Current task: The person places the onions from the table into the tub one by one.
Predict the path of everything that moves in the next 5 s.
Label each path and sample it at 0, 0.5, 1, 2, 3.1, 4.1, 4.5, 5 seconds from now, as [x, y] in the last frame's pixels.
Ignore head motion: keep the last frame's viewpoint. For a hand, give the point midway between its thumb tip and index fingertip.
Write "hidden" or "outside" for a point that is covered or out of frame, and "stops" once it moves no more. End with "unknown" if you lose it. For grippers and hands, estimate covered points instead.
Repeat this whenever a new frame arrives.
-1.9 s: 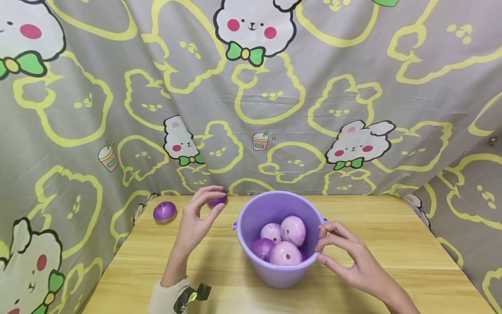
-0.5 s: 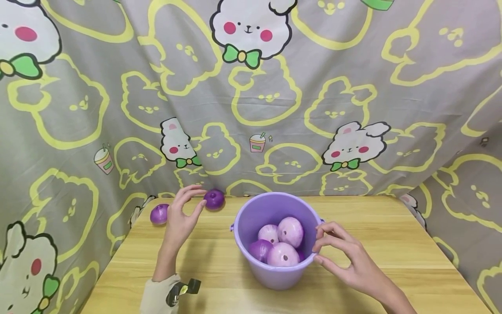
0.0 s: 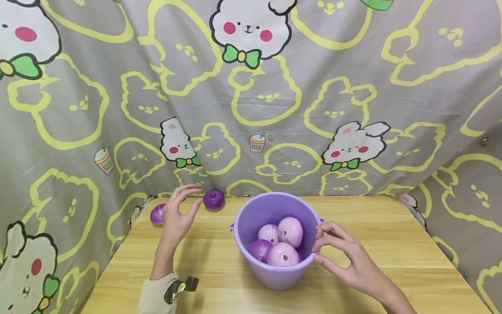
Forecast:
left hand: [200, 198] [194, 198] [192, 199] [180, 202] [169, 207] [167, 212] stops

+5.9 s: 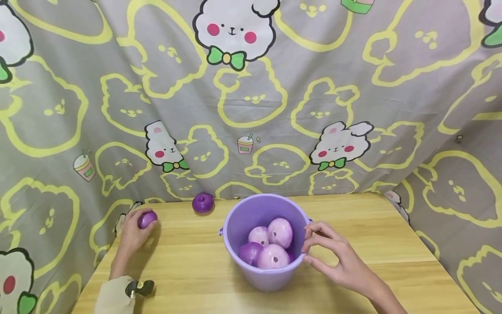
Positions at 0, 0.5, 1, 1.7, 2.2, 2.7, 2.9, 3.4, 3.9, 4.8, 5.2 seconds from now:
purple onion: [147, 221] [149, 218] [150, 214] [152, 212] [155, 210] [158, 207] [159, 207] [162, 205] [165, 204] [168, 201] [168, 200]
left hand: [151, 217] [154, 215] [155, 211] [156, 209] [160, 207] [162, 205] [164, 204] [167, 203] [171, 203] [176, 201] [176, 201]

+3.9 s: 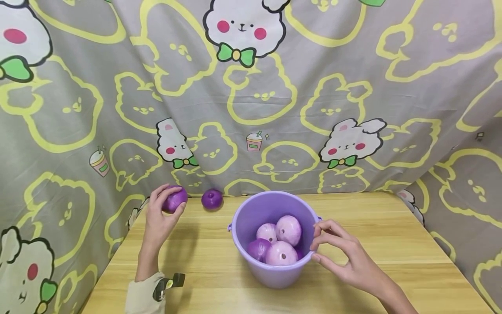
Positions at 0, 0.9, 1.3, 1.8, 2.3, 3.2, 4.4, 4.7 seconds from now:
purple onion: [175, 200] [178, 197] [179, 196] [183, 195] [186, 196] [196, 198] [212, 202] [218, 204]
left hand: [181, 199] [186, 197] [186, 197] [191, 198] [194, 199] [206, 204] [222, 208] [227, 210]

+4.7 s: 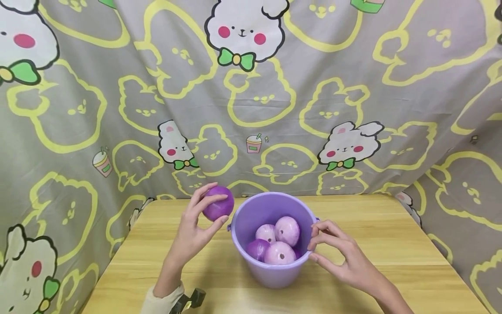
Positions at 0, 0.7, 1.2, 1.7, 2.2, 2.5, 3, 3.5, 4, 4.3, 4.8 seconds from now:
purple onion: [217, 204] [233, 207] [240, 207] [247, 209] [255, 218] [261, 224] stops
left hand: [227, 210] [243, 214] [250, 214] [257, 217] [262, 221] [261, 220] [251, 212] [241, 200] [233, 196] [229, 192] [225, 189]

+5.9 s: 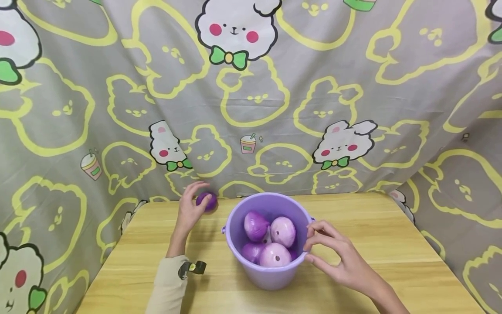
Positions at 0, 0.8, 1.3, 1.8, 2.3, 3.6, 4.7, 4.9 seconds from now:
purple onion: [206, 201] [206, 201] [206, 201] [209, 201] [210, 202] [205, 204] [197, 203] [195, 203]
left hand: [208, 192] [208, 195] [211, 197] [213, 200] [214, 202] [210, 203] [204, 201] [202, 201]

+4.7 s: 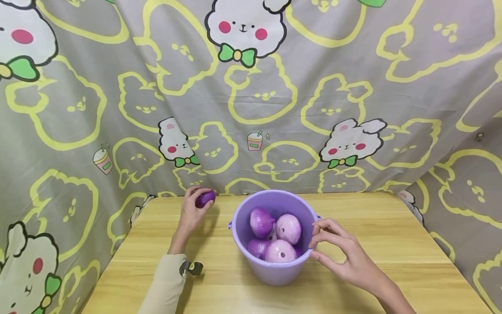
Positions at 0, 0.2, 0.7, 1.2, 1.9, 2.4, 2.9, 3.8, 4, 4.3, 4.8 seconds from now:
purple onion: [205, 199] [203, 198] [202, 195] [200, 192] [198, 188] [196, 186] [196, 185] [198, 185] [198, 185] [199, 186] [202, 187]
left hand: [211, 198] [209, 197] [208, 194] [207, 191] [204, 188] [204, 188] [203, 187] [203, 189] [204, 190] [205, 191] [208, 194]

